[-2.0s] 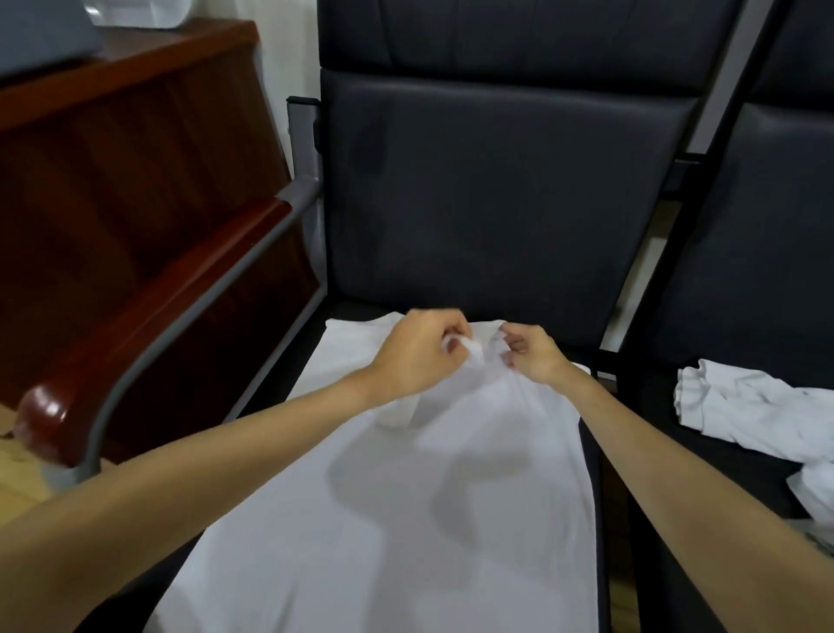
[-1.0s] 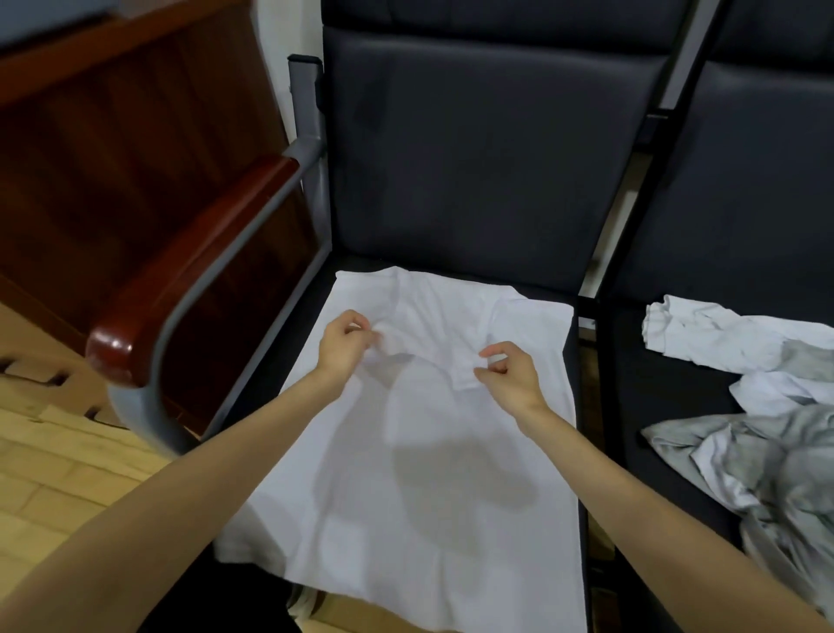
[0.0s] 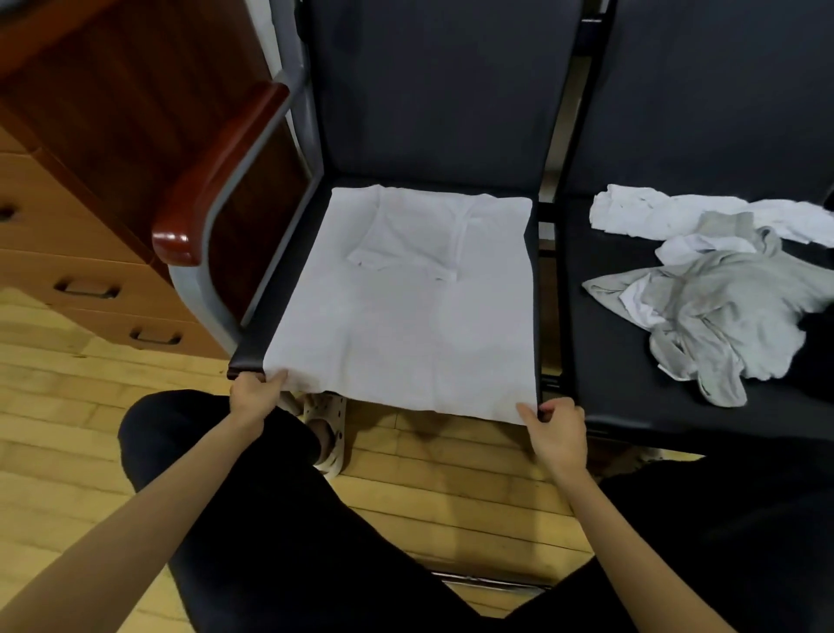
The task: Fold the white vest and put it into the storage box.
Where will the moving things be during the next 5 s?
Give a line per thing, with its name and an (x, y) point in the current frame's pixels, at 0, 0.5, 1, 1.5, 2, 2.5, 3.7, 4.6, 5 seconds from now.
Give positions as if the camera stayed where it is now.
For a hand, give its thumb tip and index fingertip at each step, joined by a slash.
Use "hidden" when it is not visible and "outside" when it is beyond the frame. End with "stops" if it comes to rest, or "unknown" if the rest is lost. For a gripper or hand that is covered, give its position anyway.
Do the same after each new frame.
white vest: (414, 300) (420, 317) (416, 288) (425, 266) (424, 280) (422, 267) (426, 293) (424, 289) (413, 292)
left hand: (284, 371)/(275, 386) (220, 324)/(225, 323) (256, 255)/(260, 247) (312, 204)/(315, 204) (391, 236)/(378, 213) (510, 321)/(515, 314) (397, 333)/(406, 341) (410, 364)/(416, 349) (410, 357)/(395, 372)
right hand: (519, 402)/(538, 408) (583, 390)/(595, 404) (581, 277)/(574, 271) (538, 215)/(541, 222) (533, 230)/(539, 212) (517, 244)/(531, 245) (504, 283)/(501, 280) (488, 354)/(470, 316) (501, 331)/(476, 322)

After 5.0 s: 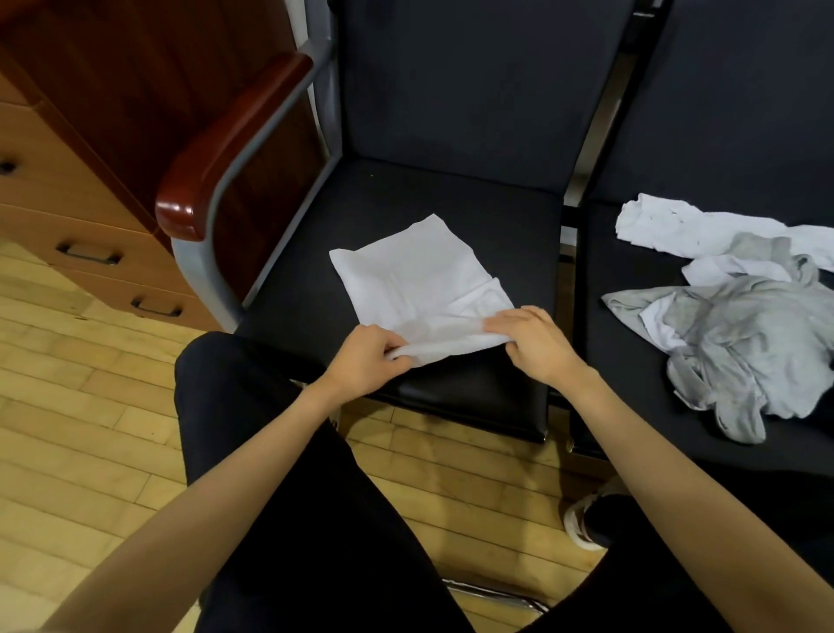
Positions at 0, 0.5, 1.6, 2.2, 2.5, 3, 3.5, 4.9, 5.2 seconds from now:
white vest: (424, 290) (434, 333) (433, 349) (439, 317) (419, 246) outside hidden outside outside
left hand: (414, 358)/(397, 373) (366, 322)/(363, 334) (365, 310)/(361, 323) (366, 288)/(364, 296) (338, 220)/(336, 227) outside unknown
right hand: (512, 339)/(487, 327) (493, 306)/(495, 309) (494, 309)/(508, 325) (503, 276)/(511, 291) (477, 202)/(489, 211) outside outside outside outside

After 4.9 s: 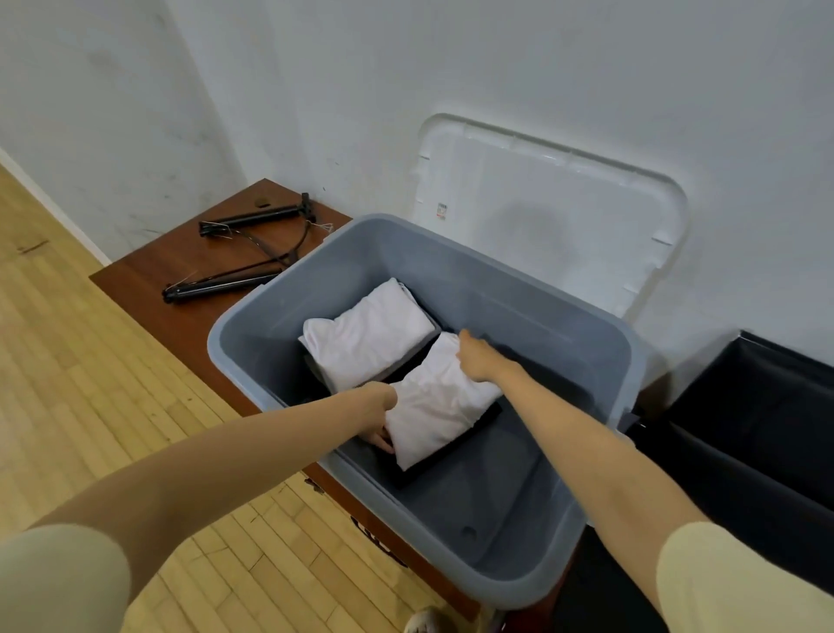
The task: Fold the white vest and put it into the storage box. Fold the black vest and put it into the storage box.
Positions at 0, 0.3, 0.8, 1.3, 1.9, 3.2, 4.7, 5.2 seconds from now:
white vest: (437, 402) (447, 420) (447, 420) (447, 420) hidden hidden hidden hidden
left hand: (385, 408)/(391, 420) (407, 379)/(402, 383) (592, 477)/(580, 443) outside outside outside outside outside
right hand: (464, 355)/(468, 346) (459, 354)/(469, 339) (791, 470)/(788, 416) outside outside outside outside outside

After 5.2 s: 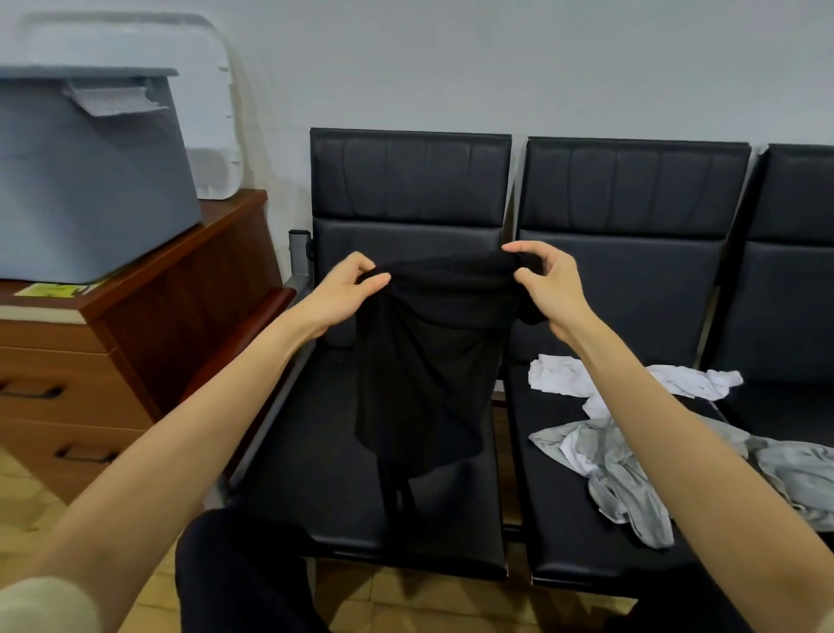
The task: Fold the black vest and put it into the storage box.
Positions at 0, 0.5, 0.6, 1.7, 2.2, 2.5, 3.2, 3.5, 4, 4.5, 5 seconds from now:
black vest: (427, 359) (410, 444) (404, 453) (394, 450) (363, 402) (358, 389) (356, 427) (384, 445) (397, 432) (396, 406) (403, 440)
left hand: (384, 276)/(375, 283) (351, 457)/(351, 435) (349, 489)/(350, 475) (357, 417)/(353, 410) (344, 334)/(344, 331) (313, 292)/(317, 291) (259, 312)/(262, 318) (325, 439)/(323, 449) (410, 391)/(417, 363) (405, 268)/(403, 268) (379, 365)/(394, 395)
right hand: (520, 278)/(504, 250) (482, 455)/(465, 443) (482, 483)/(463, 476) (396, 463)/(398, 468) (359, 397)/(354, 371) (382, 392)/(379, 382) (487, 436)/(498, 434) (479, 418)/(468, 402) (451, 379)/(444, 377) (420, 375)/(409, 359) (438, 318)/(424, 311)

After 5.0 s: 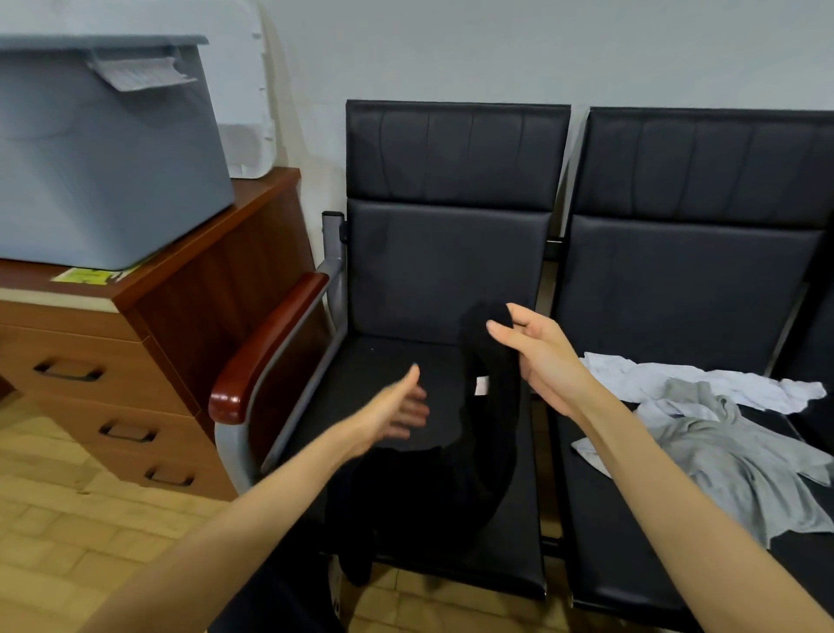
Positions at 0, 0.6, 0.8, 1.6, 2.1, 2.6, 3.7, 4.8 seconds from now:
black vest: (450, 476) (463, 459) (452, 446) (476, 442) (482, 420) (448, 428) (435, 460) (433, 468)
left hand: (417, 368)/(431, 399) (409, 356)/(416, 329) (395, 317)/(397, 288) (305, 111)/(334, 133) (345, 88)/(359, 110) (412, 281)/(406, 288) (389, 364)/(385, 366) (338, 376)/(339, 375)
right hand: (488, 326)/(472, 316) (573, 325)/(558, 320) (569, 328)/(560, 318) (585, 206)/(554, 208) (556, 190)/(542, 197) (522, 298)/(523, 312) (481, 377)/(494, 379) (527, 391)/(533, 393)

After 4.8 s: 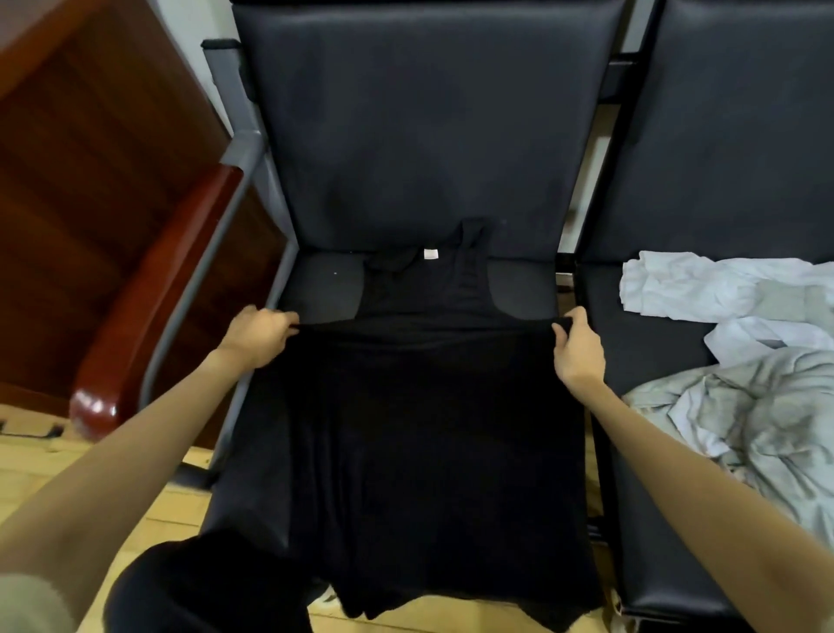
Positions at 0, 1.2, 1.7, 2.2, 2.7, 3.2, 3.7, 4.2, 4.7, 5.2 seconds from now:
black vest: (433, 437) (426, 444) (411, 445) (423, 438) (421, 409) (417, 379) (410, 448) (415, 470) (419, 472) (420, 478)
left hand: (290, 326)/(293, 322) (256, 495)/(255, 505) (203, 504)/(199, 504) (325, 333)/(316, 314) (383, 271)/(382, 262) (356, 170)/(357, 169) (352, 285)/(351, 278) (344, 461)/(347, 426) (271, 538)/(209, 550) (255, 543)/(250, 552)
right hand: (559, 324)/(567, 324) (557, 506)/(558, 456) (492, 523)/(509, 456) (497, 344)/(499, 323) (476, 231)/(483, 213) (497, 183)/(498, 177) (496, 290)/(491, 282) (486, 479)/(482, 477) (595, 598)/(591, 585) (577, 581)/(574, 584)

